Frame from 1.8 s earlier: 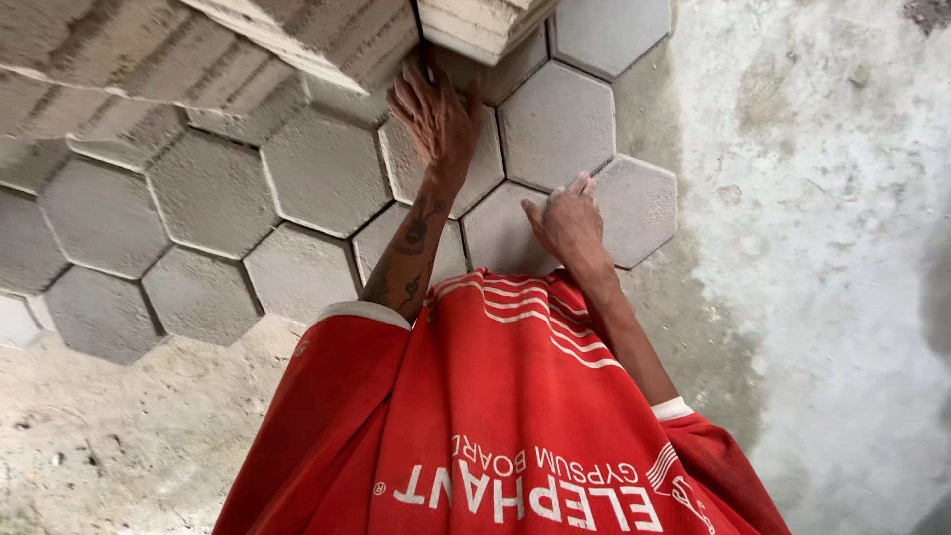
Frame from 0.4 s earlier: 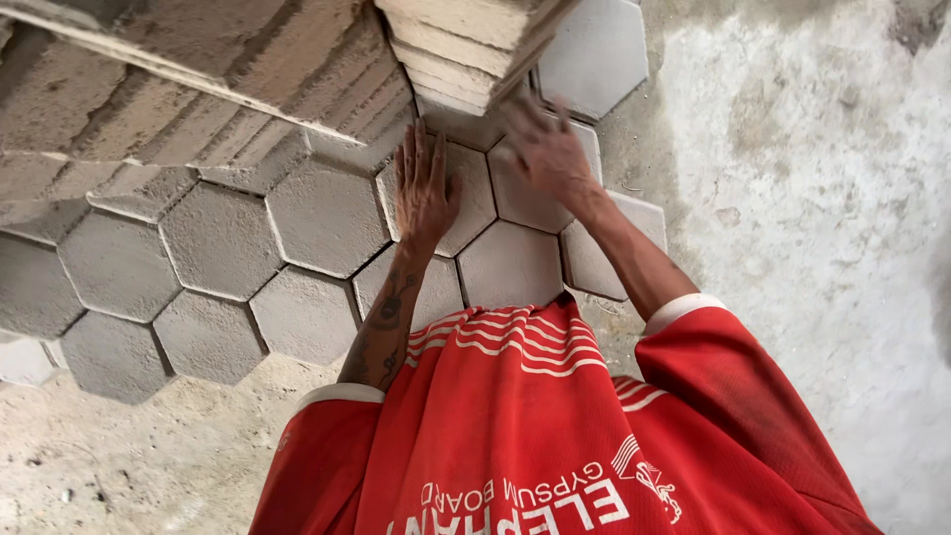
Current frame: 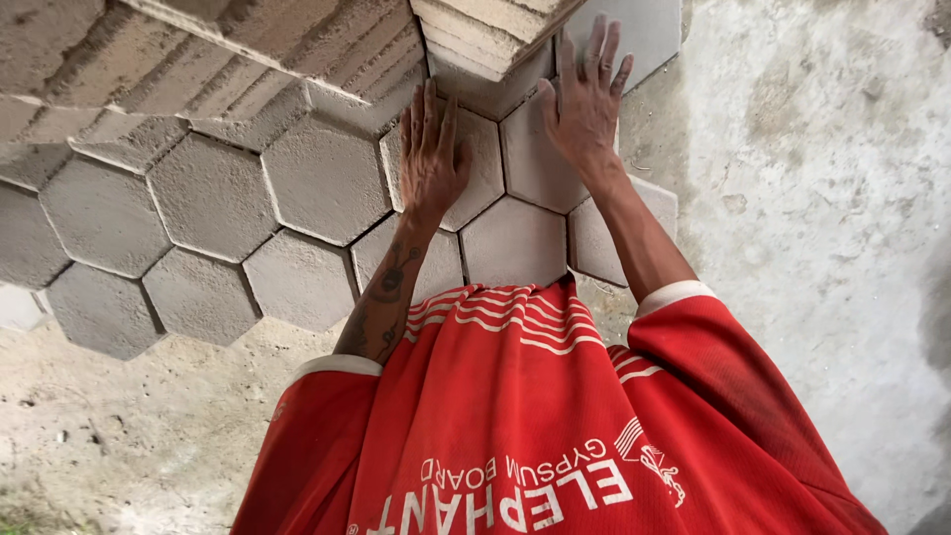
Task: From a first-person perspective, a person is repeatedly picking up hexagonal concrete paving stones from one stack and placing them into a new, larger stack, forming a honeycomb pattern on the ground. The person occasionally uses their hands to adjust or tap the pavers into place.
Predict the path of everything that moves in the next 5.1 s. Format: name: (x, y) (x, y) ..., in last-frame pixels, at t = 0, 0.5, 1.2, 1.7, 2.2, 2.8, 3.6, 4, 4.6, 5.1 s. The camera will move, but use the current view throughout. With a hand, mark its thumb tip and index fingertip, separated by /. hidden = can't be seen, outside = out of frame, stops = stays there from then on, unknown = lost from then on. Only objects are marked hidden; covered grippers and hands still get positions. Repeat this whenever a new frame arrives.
left hand: (463, 138)/(452, 94) (475, 134)/(463, 91) (472, 138)/(466, 94) (466, 204)/(458, 170) (383, 274)/(340, 249) (329, 300)/(298, 278) (305, 371)/(275, 356) (206, 335)/(192, 316) (128, 233)/(121, 211) (212, 177)/(155, 128)
right hand: (546, 74)/(566, 28) (562, 42)/(561, 11) (549, 102)/(590, 57) (536, 193)/(566, 145) (520, 188)/(563, 148) (429, 269)/(458, 236) (346, 370)/(364, 326) (237, 332)/(269, 287) (199, 257)/(223, 231) (238, 193)/(249, 169)

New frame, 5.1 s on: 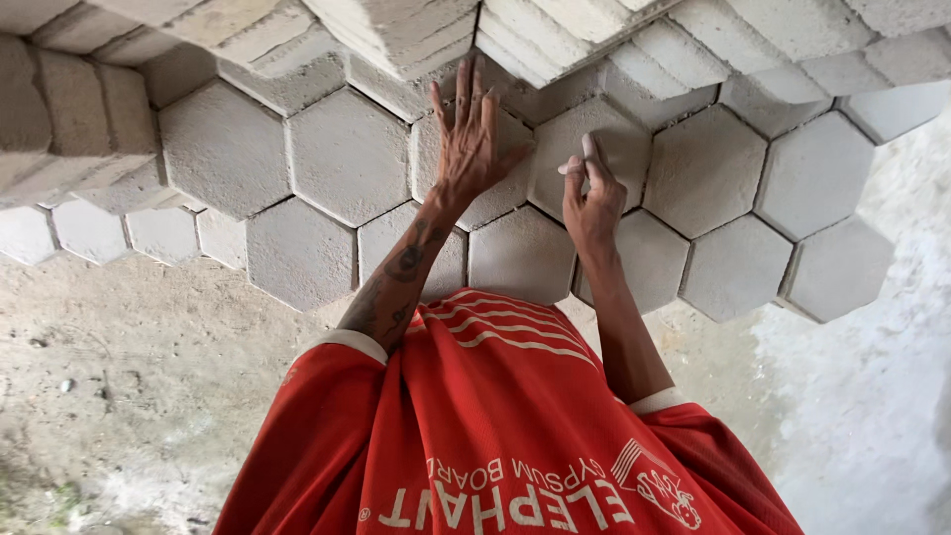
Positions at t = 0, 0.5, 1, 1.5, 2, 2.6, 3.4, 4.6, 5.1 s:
left hand: (538, 139)/(498, 79) (527, 128)/(513, 93) (535, 162)/(545, 127) (415, 166)/(419, 142) (407, 166)/(406, 140) (403, 166)/(402, 140) (307, 210)/(277, 177) (220, 227)/(188, 187) (215, 226)/(181, 182)
right hand: (575, 160)/(583, 138) (584, 155)/(591, 134) (589, 153)/(595, 124) (575, 113)/(558, 88) (546, 121)/(534, 99) (536, 139)/(530, 122) (372, 155)/(378, 115) (228, 188)/(226, 144) (219, 225)/(244, 191)

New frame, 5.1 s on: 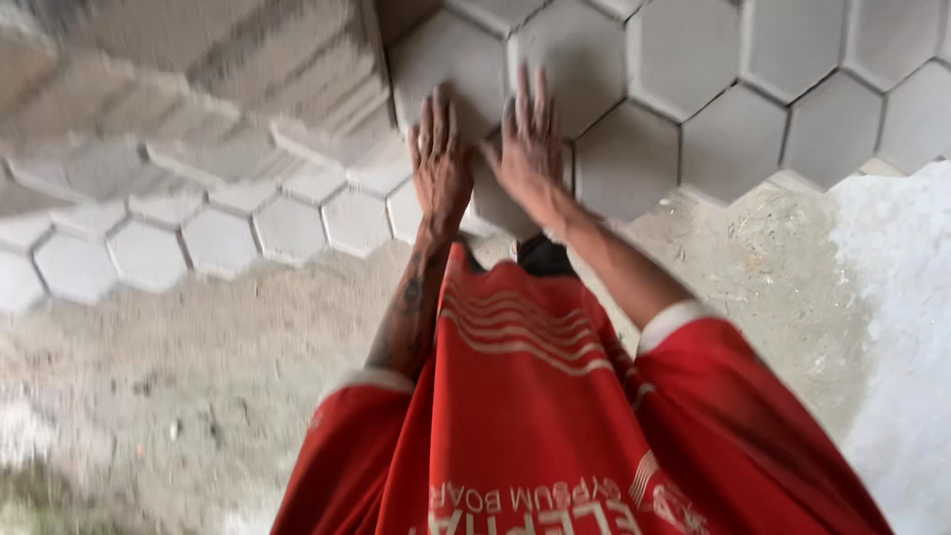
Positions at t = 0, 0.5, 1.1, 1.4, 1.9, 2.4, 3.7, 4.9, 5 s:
small stack of grey hexagonal pavers: hidden hidden hidden hidden outside outside outside (345, 279) (369, 291)
left hand: (467, 149)/(450, 102) (493, 146)/(476, 107) (531, 248)/(497, 226) (446, 249)/(422, 231) (44, 122)/outside outside outside (297, 326)/(253, 263) (336, 316)/(308, 268)
right hand: (479, 143)/(510, 98) (614, 213)/(645, 181) (611, 240)/(650, 188) (560, 226)/(563, 184) outside (89, 156)/(189, 12) (138, 42)/outside (387, 329)/(424, 295) (402, 317)/(428, 296)

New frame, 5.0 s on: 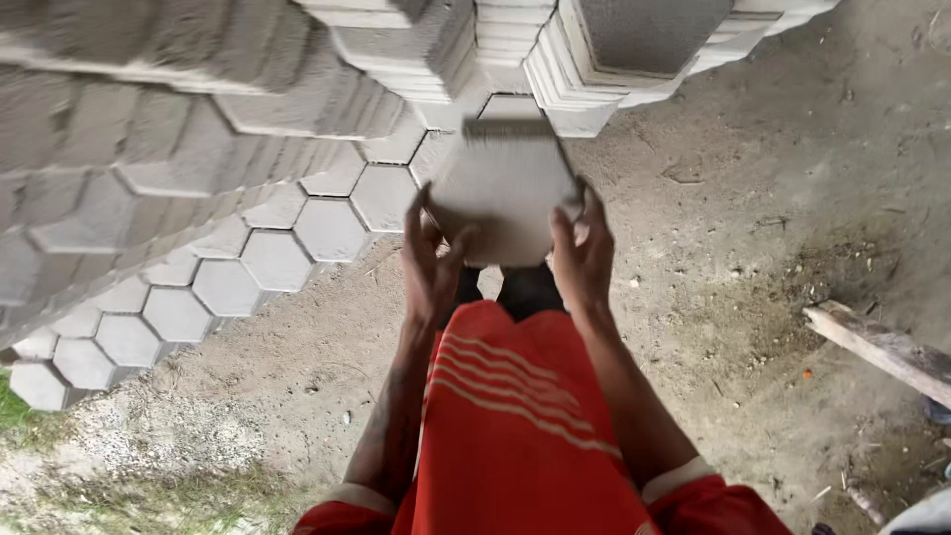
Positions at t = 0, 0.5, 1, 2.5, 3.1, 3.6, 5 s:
small stack of grey hexagonal pavers: (502, 193) (503, 159) (499, 107) (493, 119) stops
left hand: (474, 234)/(426, 188) (482, 183)/(460, 163) (469, 136)/(467, 133) (406, 190)/(400, 177) (46, 69)/outside outside (307, 242)/(280, 177)
right hand: (553, 210)/(576, 180) (526, 169)/(539, 163) (526, 112)/(531, 124) (529, 139)/(523, 143) unknown

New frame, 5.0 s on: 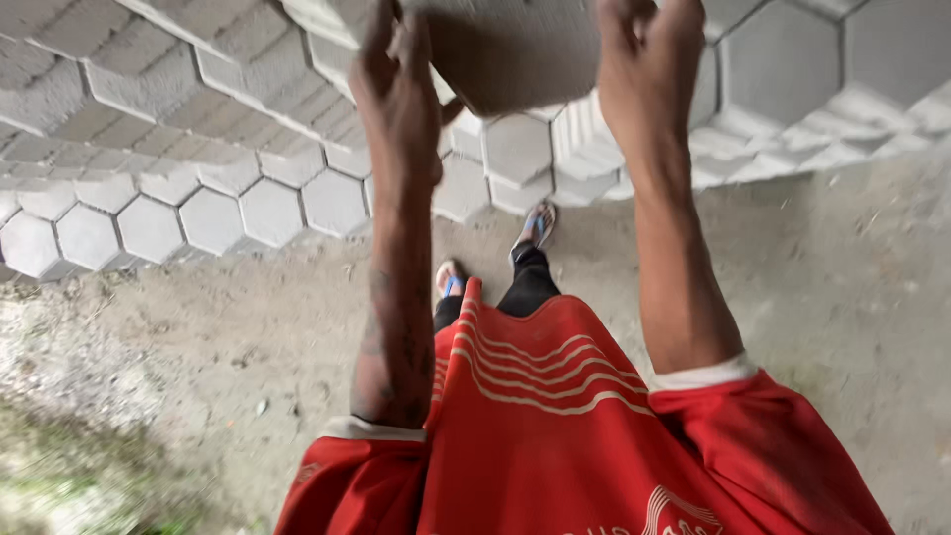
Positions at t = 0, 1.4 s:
small stack of grey hexagonal pavers: (513, 48) (519, 147)
left hand: (415, 8)/outside (497, 147)/(480, 135)
right hand: (622, 27)/outside (553, 148)/(559, 156)

